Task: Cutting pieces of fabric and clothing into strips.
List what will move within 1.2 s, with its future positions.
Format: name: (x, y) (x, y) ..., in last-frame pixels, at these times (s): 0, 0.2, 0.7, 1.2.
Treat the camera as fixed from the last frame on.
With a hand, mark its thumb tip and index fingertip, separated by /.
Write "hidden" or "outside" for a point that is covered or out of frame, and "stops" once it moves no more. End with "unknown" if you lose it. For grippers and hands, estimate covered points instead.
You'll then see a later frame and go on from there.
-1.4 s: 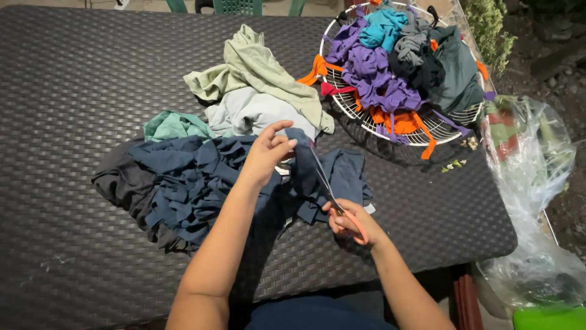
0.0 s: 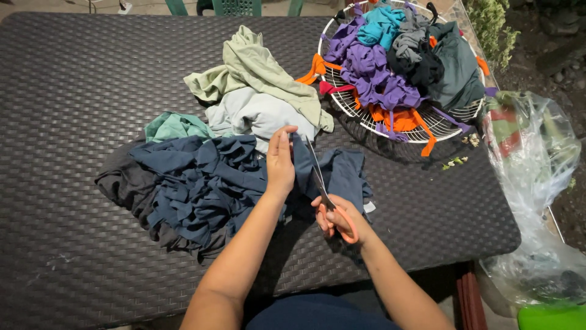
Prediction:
left hand: (284, 135)/(295, 131) (285, 134)/(291, 139) (294, 135)/(295, 147) (280, 138)/(288, 147)
right hand: (328, 215)/(314, 206) (323, 214)/(316, 204) (320, 224)/(317, 209) (319, 214)/(309, 206)

